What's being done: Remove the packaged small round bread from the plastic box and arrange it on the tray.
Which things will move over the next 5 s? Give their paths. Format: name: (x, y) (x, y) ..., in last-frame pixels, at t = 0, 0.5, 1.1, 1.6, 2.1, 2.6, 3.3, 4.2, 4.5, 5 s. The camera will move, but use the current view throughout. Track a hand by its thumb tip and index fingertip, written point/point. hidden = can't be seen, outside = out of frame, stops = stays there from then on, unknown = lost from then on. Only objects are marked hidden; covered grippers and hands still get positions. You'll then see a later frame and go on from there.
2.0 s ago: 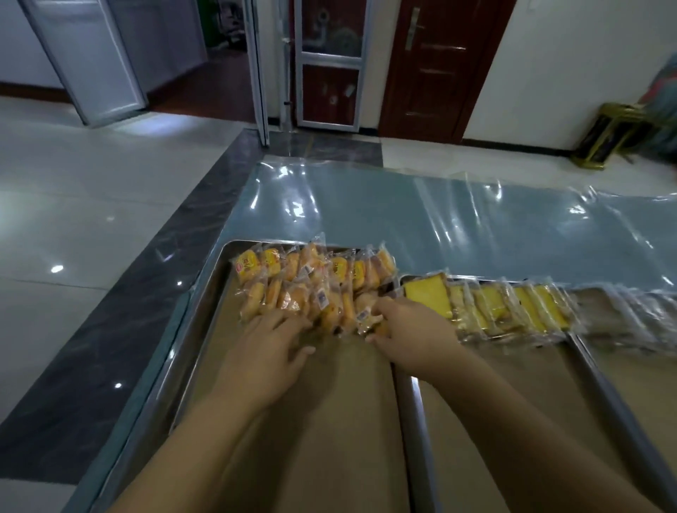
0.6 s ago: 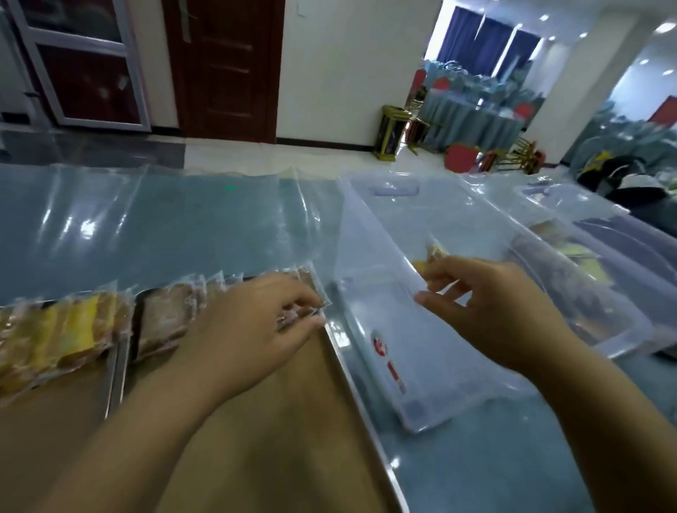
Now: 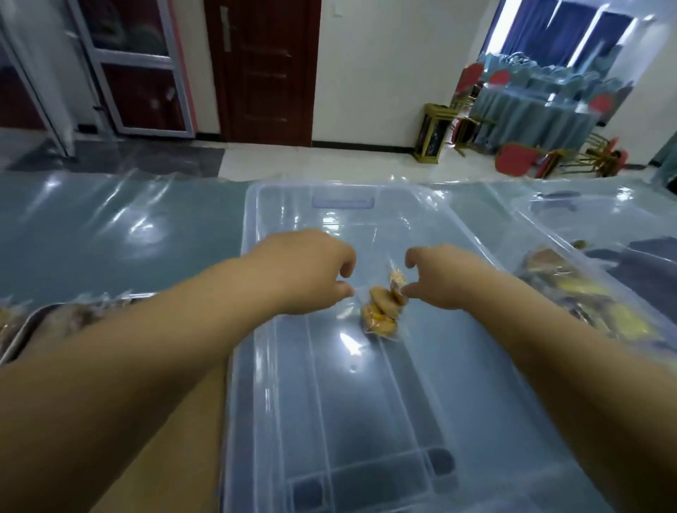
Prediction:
packaged small round bread: (379, 320) (382, 323) (352, 305) (281, 214) hidden outside outside outside stops
packaged small round bread: (384, 301) (383, 302) (382, 303) (363, 216) outside outside outside outside hidden outside
packaged small round bread: (398, 286) hidden hidden (398, 196) outside outside outside outside outside outside
left hand: (356, 283)/(349, 270) (372, 309)/(364, 305) (353, 285)/(347, 280) (251, 195)/(264, 160) unknown
right hand: (403, 288)/(410, 269) (385, 302)/(383, 283) (387, 305)/(384, 295) (383, 214)/(379, 212) outside outside outside outside unknown

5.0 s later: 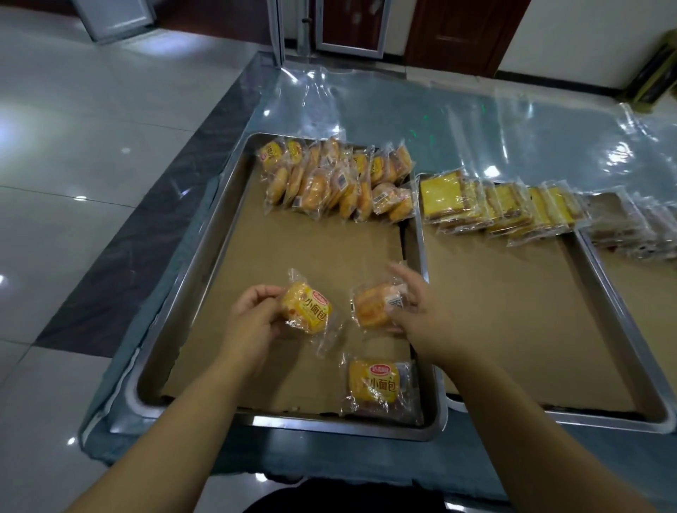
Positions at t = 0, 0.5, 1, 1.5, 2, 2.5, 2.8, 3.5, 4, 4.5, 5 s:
packaged small round bread: (307, 307) (295, 326) (297, 330) (239, 336) (236, 365) (226, 379) stops
packaged small round bread: (378, 305) (370, 306) (361, 304) (299, 323) (307, 375) (303, 381) stops
packaged small round bread: (277, 184) (277, 184) (277, 184) (277, 184) (277, 184) (277, 184) (277, 184) (273, 178) (280, 208) (301, 287) (310, 288)
packaged small round bread: (294, 182) (294, 182) (294, 182) (294, 182) (294, 182) (294, 182) (294, 182) (295, 178) (330, 189) (374, 283) (368, 285)
left hand: (282, 307)/(283, 297) (292, 333)/(293, 306) (311, 343)/(302, 312) (254, 352)/(235, 318) (252, 384)/(238, 338) (275, 289)/(269, 279) (279, 239)/(272, 231) (268, 181)/(268, 178) (248, 193)/(256, 183) (278, 265)/(273, 240) (307, 278)/(308, 255)
right hand: (382, 308)/(381, 261) (366, 338)/(359, 309) (349, 319)/(351, 286) (318, 338)/(286, 308) (326, 385)/(283, 353) (341, 283)/(334, 267) (338, 221)/(341, 214) (305, 177)/(300, 179) (351, 192)/(344, 186) (397, 296)/(385, 292) (356, 288)/(363, 271)

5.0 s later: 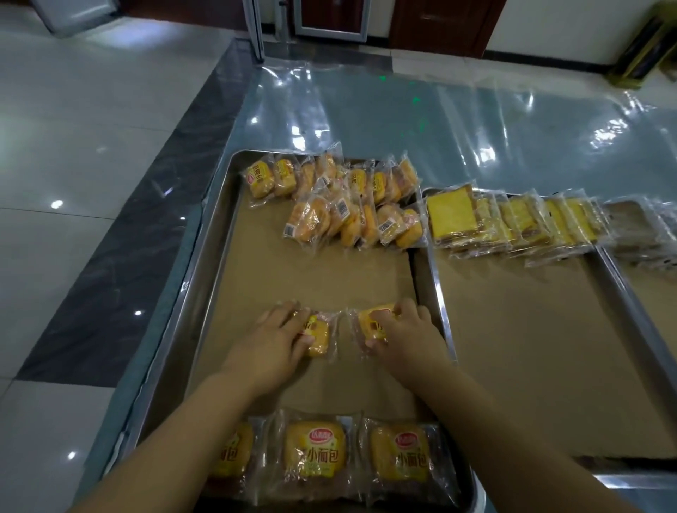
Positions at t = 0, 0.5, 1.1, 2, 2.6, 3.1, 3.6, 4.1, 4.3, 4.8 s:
packaged small round bread: (314, 333) (302, 352) (307, 359) (311, 375) stops
packaged small round bread: (378, 324) (379, 341) (379, 352) (398, 382) stops
packaged small round bread: (308, 220) (308, 220) (308, 220) (308, 220) (317, 219) (277, 250) (283, 276) (274, 269) (267, 284) (252, 319)
packaged small round bread: (335, 214) (335, 214) (335, 214) (335, 214) (337, 208) (321, 226) (342, 286) (350, 297) (349, 300) (343, 300)
left hand: (311, 330)/(310, 299) (304, 355)/(327, 351) (299, 368)/(313, 329) (294, 269)/(291, 256) (306, 232)/(317, 184) (267, 259)/(269, 239) (275, 291)/(285, 276) (277, 299)/(280, 295) (249, 300)/(274, 261) (260, 325)/(259, 303)
right hand: (367, 336)/(373, 312) (376, 361)/(373, 333) (370, 370)/(385, 342) (352, 263)/(364, 248) (342, 210)/(341, 204) (342, 225)/(340, 227) (373, 272)/(367, 263) (353, 296)/(353, 273) (357, 300)/(349, 276) (328, 305)/(331, 301)

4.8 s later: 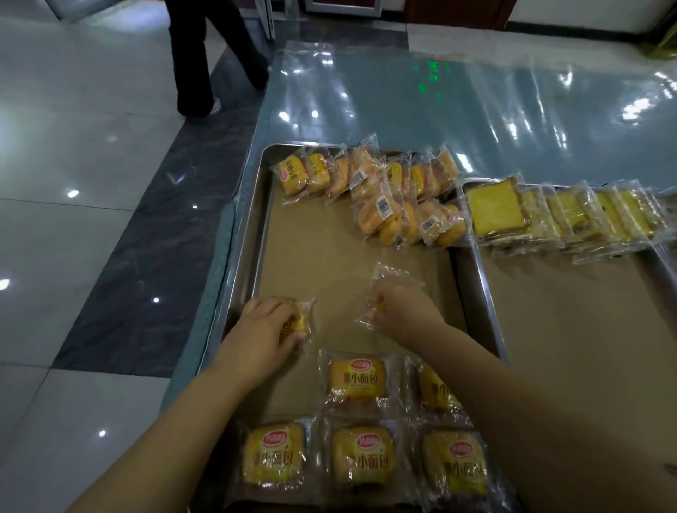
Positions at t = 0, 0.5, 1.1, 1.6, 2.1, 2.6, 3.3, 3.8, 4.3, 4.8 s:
packaged small round bread: (293, 322) (289, 371) (288, 377) (278, 388) stops
packaged small round bread: (385, 301) (398, 303) (427, 331) (438, 329) stops
packaged small round bread: (374, 214) (374, 214) (374, 214) (374, 214) (379, 214) (323, 230) (315, 240) (309, 266) (285, 291) (288, 323)
packaged small round bread: (389, 226) (389, 226) (389, 226) (389, 226) (395, 225) (389, 226) (381, 237) (364, 262) (346, 291) (353, 327)
left hand: (306, 330)/(303, 307) (301, 387)/(295, 344) (305, 396)/(295, 350) (368, 250)/(369, 230) (395, 211)/(381, 197) (305, 231)/(305, 219) (330, 243)/(317, 235) (311, 264)/(310, 246) (301, 304)/(294, 282) (305, 338)/(297, 310)
right hand: (371, 308)/(375, 303) (394, 325)/(401, 319) (429, 355)/(416, 317) (414, 229)/(410, 217) (403, 225)/(403, 216) (406, 226)/(401, 214) (398, 236)/(394, 211) (368, 273)/(362, 250) (341, 300)/(344, 271) (345, 340)/(345, 300)

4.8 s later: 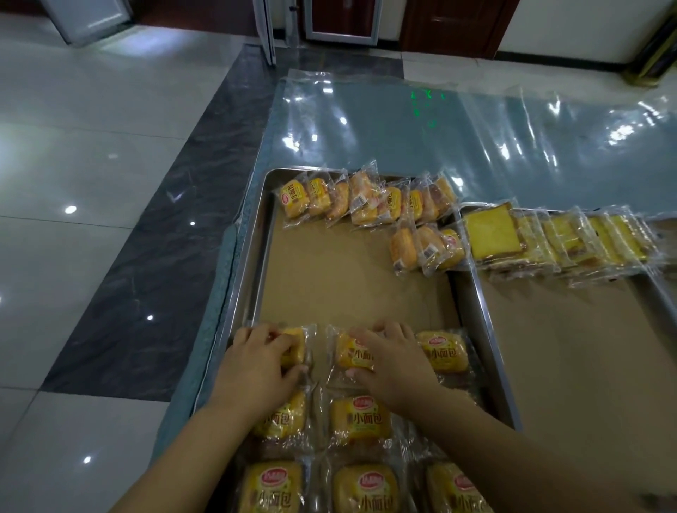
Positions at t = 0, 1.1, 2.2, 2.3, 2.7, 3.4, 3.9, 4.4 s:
packaged small round bread: (403, 250) (376, 260) (330, 256) (332, 256) (330, 256) (313, 257) (310, 272) (300, 289)
packaged small round bread: (429, 248) (422, 249) (388, 249) (396, 264) (393, 266) (382, 276) (368, 281) (358, 298)
left hand: (307, 364)/(298, 334) (368, 244)/(369, 230) (333, 271)/(333, 247) (329, 272)/(334, 247) (324, 267)/(329, 250) (318, 284)/(329, 276) (312, 287)/(321, 263) (315, 300)/(308, 278)
right hand: (347, 365)/(347, 325) (440, 254)/(452, 242) (416, 240)/(404, 249) (415, 252)/(414, 263) (387, 275)/(387, 252) (374, 283)/(382, 256) (358, 287)/(371, 261) (351, 295)/(364, 269)

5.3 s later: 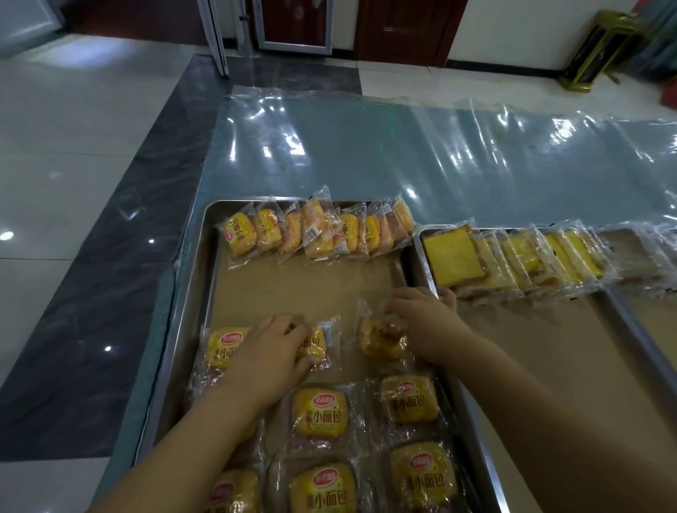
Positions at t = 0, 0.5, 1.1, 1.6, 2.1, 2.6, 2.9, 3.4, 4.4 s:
packaged small round bread: (240, 233) (240, 233) (240, 233) (239, 224) (244, 262) (259, 296) (258, 294) (258, 297) (243, 311)
packaged small round bread: (268, 227) (268, 227) (268, 227) (266, 223) (278, 241) (297, 309) (299, 314) (322, 297) (310, 304)
left hand: (321, 353)/(313, 323) (322, 355)/(316, 324) (285, 307)/(278, 287) (257, 247)/(254, 219) (252, 279)/(247, 251) (237, 303)/(260, 274) (267, 296)/(265, 280) (272, 308)/(265, 281) (271, 370)/(261, 320)
right hand: (406, 325)/(380, 306) (373, 354)/(359, 327) (332, 293)/(327, 267) (272, 227)/(280, 212) (280, 245)/(282, 245) (299, 300)/(315, 303) (300, 318)/(290, 304) (312, 306)/(324, 279) (283, 369)/(292, 313)

